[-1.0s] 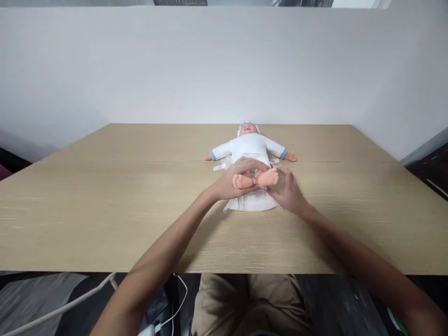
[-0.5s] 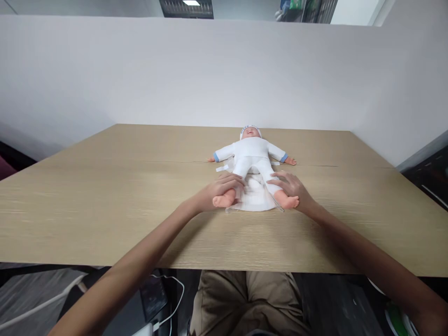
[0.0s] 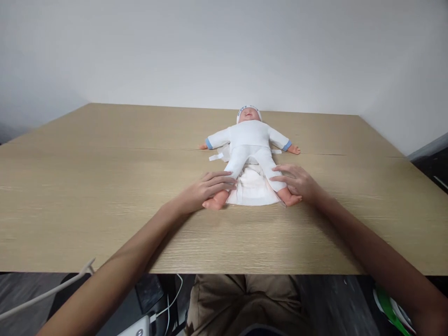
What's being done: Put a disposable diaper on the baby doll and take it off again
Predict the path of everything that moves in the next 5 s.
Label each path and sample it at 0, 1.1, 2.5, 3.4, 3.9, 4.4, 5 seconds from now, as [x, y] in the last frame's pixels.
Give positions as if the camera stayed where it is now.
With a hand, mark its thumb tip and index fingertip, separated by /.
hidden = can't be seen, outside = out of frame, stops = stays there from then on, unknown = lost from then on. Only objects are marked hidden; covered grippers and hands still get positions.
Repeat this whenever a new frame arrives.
baby doll in white outfit: [250, 147] [245, 156] stops
white disposable diaper: [251, 185] [250, 189] [245, 162] [245, 164] [250, 169] [247, 170] [245, 172]
left hand: [225, 198]/[236, 191] [232, 205]/[237, 197] [234, 139]/[229, 148] [225, 146]/[222, 154] [265, 149]/[264, 149] [260, 158]/[260, 153] [263, 160]/[261, 150]
right hand: [287, 179]/[272, 182] [267, 207]/[265, 190] unknown

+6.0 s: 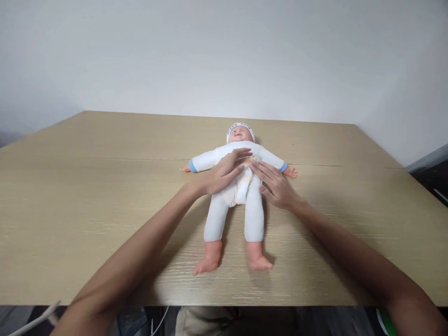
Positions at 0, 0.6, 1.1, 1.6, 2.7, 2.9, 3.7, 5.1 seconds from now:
left hand: [245, 168]/[251, 154] [205, 181]/[200, 178] [205, 185]/[198, 191] [203, 167]/[196, 181] [221, 166]/[219, 158] [220, 165]/[219, 159] [231, 210]/[220, 209] [231, 201]/[223, 196]
right hand: [258, 187]/[248, 166] [240, 169]/[232, 154] [219, 160]/[211, 157] [216, 179]/[225, 185] [224, 160]/[232, 162] [227, 160]/[232, 159] [257, 218]/[254, 216] [250, 202]/[259, 194]

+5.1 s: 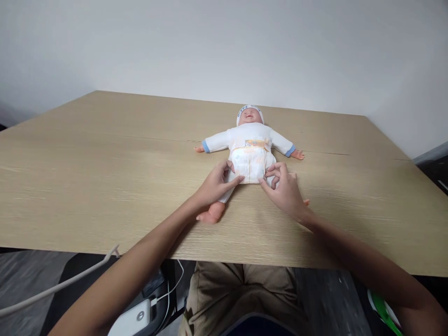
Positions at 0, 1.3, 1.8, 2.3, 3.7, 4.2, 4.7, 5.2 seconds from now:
left hand: [244, 177]/[235, 173] [247, 174]/[246, 171] [245, 170]/[242, 177] [242, 170]/[244, 167] [247, 186]/[243, 174] [238, 168]/[244, 170] [236, 166]/[241, 168] [222, 167]/[220, 162]
right hand: [260, 179]/[270, 172] [255, 179]/[264, 185] [254, 175]/[255, 180] [254, 178]/[264, 182] [254, 184]/[264, 186] [259, 180]/[269, 185] [260, 180]/[267, 183] [278, 185]/[277, 175]

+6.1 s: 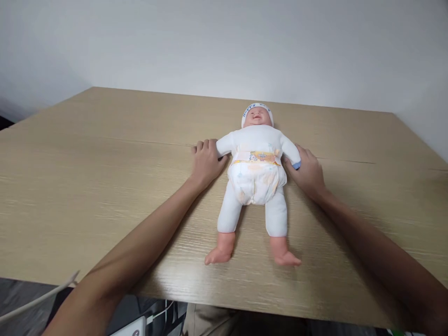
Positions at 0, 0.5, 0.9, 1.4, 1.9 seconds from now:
baby doll in white outfit: [257, 163] [287, 199] outside outside outside
white disposable diaper: [257, 178] [293, 214] outside outside outside
left hand: [226, 155]/[218, 145] [235, 199]/[224, 182] outside outside outside
right hand: [286, 160]/[291, 147] [306, 183]/[306, 171] outside [299, 334]/[292, 313] unknown

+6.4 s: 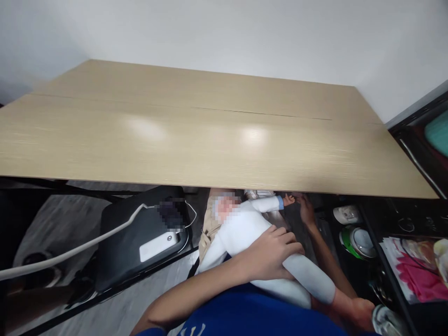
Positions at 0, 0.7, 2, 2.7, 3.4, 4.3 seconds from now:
baby doll in white outfit: [260, 243] [261, 242] [267, 196] [254, 138] [250, 111] [248, 107]
left hand: [301, 282]/[300, 256] [225, 245]/[222, 231] [228, 179]/[223, 168] [229, 129]/[219, 125] [230, 106]/[219, 102] [210, 109]/[206, 103]
right hand: [289, 197]/[289, 191] [261, 209]/[255, 204] [293, 177]/[294, 171] [274, 131]/[281, 130] [268, 109]/[275, 107] [286, 118]/[290, 109]

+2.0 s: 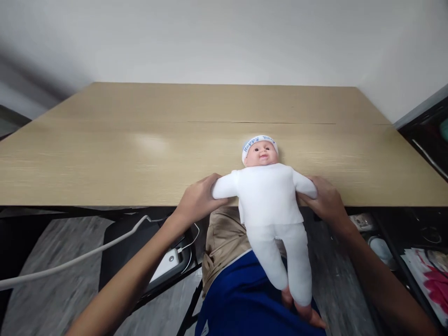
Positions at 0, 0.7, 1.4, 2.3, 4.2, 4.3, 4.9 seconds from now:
baby doll in white outfit: [272, 217] [254, 149] [249, 120] [247, 117] [249, 113] stops
white disposable diaper: [264, 216] [264, 216] hidden hidden [271, 233] [278, 247] [261, 227]
left hand: [229, 196]/[223, 184] [228, 141]/[218, 137] [228, 116]/[218, 113] [209, 121]/[204, 116] unknown
right hand: [299, 190]/[300, 182] [276, 140]/[283, 138] [268, 116]/[275, 114] [286, 124]/[290, 116] [276, 221]/[272, 220] [280, 232]/[274, 226] [269, 221]/[267, 215]

